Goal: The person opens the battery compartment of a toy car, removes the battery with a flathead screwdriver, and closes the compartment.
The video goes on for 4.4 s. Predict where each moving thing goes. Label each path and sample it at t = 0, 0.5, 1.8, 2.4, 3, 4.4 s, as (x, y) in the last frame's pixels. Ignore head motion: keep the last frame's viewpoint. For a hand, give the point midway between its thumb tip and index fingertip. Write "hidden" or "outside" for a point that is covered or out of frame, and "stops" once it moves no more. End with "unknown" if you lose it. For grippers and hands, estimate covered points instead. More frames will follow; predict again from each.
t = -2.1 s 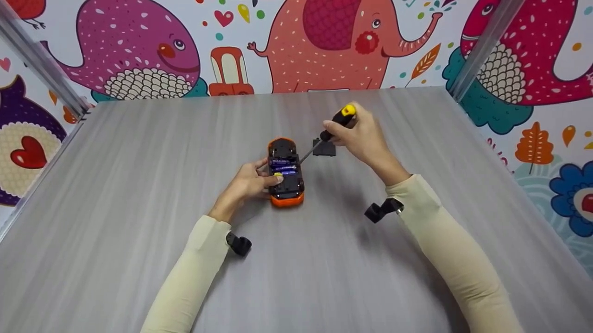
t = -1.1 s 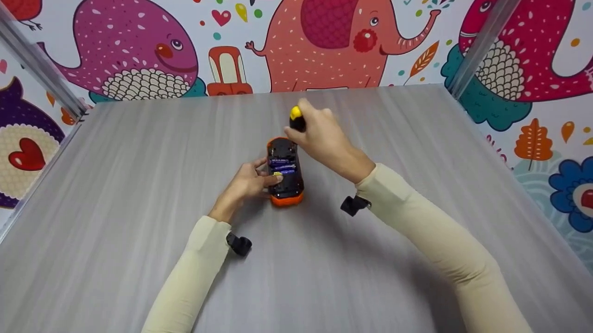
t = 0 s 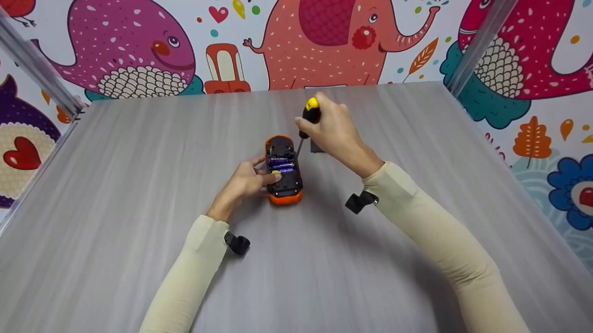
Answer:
black and yellow screwdriver: (306, 128) (308, 129) (336, 135) (340, 134) (324, 132) (297, 136)
right hand: (303, 121) (306, 121) (342, 127) (346, 126) (323, 125) (289, 140)

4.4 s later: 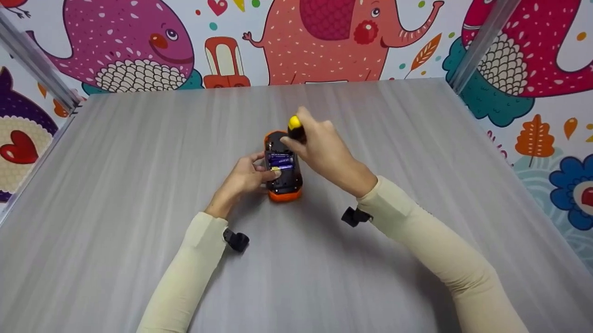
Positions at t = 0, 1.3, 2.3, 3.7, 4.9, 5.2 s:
black and yellow screwdriver: (296, 132) (327, 133) (354, 125) (382, 116) (384, 147) (387, 147)
right hand: (288, 136) (328, 127) (346, 113) (377, 115) (380, 150) (380, 150)

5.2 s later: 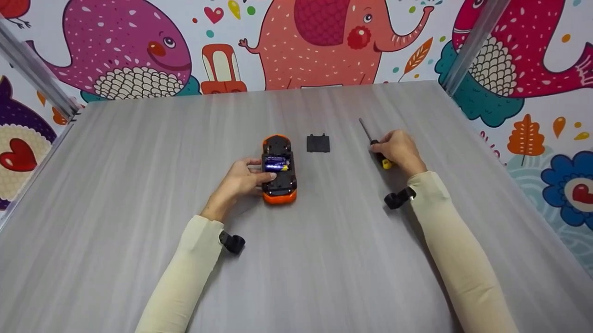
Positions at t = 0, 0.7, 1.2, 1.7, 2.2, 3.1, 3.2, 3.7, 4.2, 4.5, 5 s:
left hand: (268, 173) (263, 169) (262, 170) (265, 181) (263, 179) (257, 178) stops
right hand: (375, 152) (377, 147) (360, 145) (333, 151) (304, 164) (275, 167) (274, 168) stops

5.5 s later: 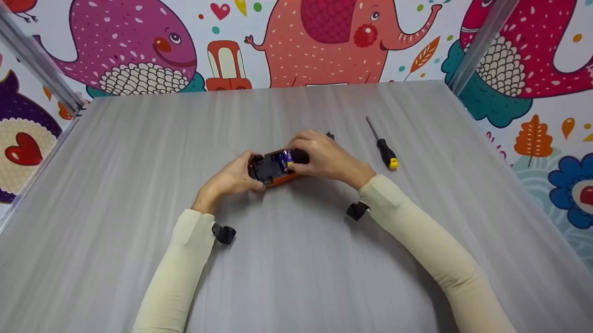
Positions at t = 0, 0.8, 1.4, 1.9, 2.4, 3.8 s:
blue and yellow battery: (289, 160) (343, 138) (345, 150) (344, 155) stops
right hand: (287, 164) (339, 144) (342, 156) (341, 153) (326, 146) (282, 159)

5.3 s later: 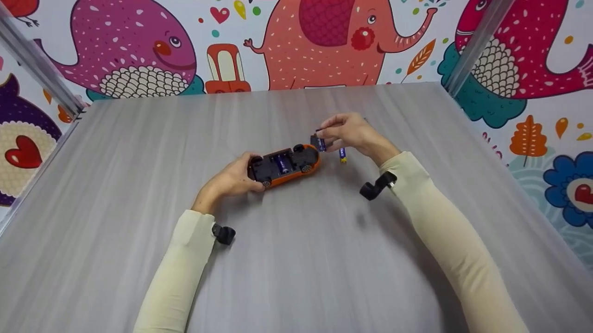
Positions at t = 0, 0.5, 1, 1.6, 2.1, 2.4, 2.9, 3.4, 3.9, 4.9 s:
blue and yellow battery: (322, 143) (348, 147) (354, 157) stops
blue and yellow battery: (283, 164) (283, 164) (283, 164) (283, 164) (283, 164) (283, 164) (285, 166) (286, 167) (288, 159) (293, 141)
right hand: (319, 136) (345, 140) (351, 154) (352, 152) (324, 146) (297, 156) (281, 164) (278, 167) (284, 168) (291, 146)

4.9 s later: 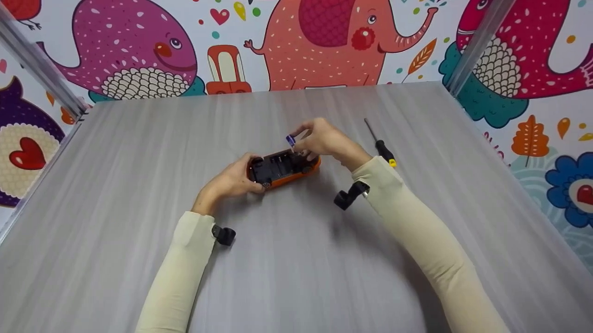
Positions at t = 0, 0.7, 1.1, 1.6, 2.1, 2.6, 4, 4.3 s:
blue and yellow battery: (292, 142) (333, 134) (348, 131) (360, 142) (362, 153) (361, 155) hidden (361, 151)
right hand: (291, 147) (333, 138) (347, 135) (360, 145) (360, 156) (361, 158) (327, 152) (316, 160)

